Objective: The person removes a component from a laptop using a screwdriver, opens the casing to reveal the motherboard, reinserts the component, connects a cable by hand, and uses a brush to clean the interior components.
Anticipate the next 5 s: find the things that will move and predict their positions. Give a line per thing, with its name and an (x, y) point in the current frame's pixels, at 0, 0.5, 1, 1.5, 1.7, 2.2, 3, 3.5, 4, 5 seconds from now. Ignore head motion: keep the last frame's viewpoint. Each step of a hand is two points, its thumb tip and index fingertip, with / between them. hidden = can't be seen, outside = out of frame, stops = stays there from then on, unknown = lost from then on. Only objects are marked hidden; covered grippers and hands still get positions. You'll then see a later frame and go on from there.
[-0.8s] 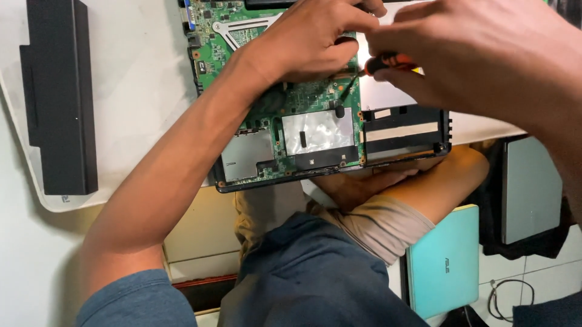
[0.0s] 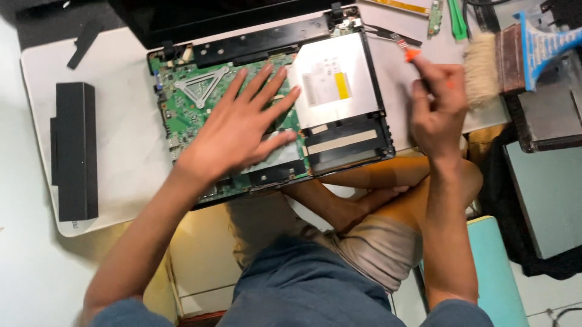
orange and black screwdriver: (419, 63) (414, 80) (407, 82) stops
left hand: (295, 135)/(301, 89) (265, 188)/(259, 141) (229, 214)/(212, 170) (226, 205)/(194, 158) (219, 199)/(185, 158) (213, 190)/(194, 158) (192, 166)/(195, 165) (192, 164)/(189, 165) (187, 160)/(189, 167) (207, 153)/(197, 142)
right hand: (418, 78)/(416, 55) (400, 104)/(400, 88) (397, 107)/(397, 86) (393, 108)/(393, 85) (393, 106)/(394, 86) (392, 107)/(393, 85) (393, 109)/(393, 85) (392, 108)/(393, 86) (392, 110)/(393, 86) (394, 106)/(399, 82)

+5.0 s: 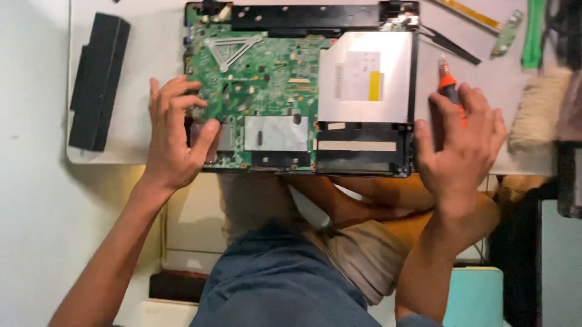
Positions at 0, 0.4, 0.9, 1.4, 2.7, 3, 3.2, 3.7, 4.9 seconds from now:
wide brush with blue handle: (564, 109) (564, 109) outside (457, 114) (158, 112) (244, 35) (189, 42) (214, 26) (281, 124)
left hand: (213, 122)/(206, 109) (229, 127)/(219, 132) (221, 130)/(218, 105) (170, 122)/(185, 94) (84, 135)/(111, 81) (167, 126)/(163, 95) (197, 130)/(207, 132) (195, 130)/(207, 127) (195, 121)/(213, 101)
right hand: (422, 123)/(435, 99) (422, 126)/(456, 88) outside (442, 133)/(471, 95) (208, 126)/(203, 97) (269, 52)/(284, 15) (211, 57)/(226, 34) (235, 30)/outside (286, 136)/(297, 112)

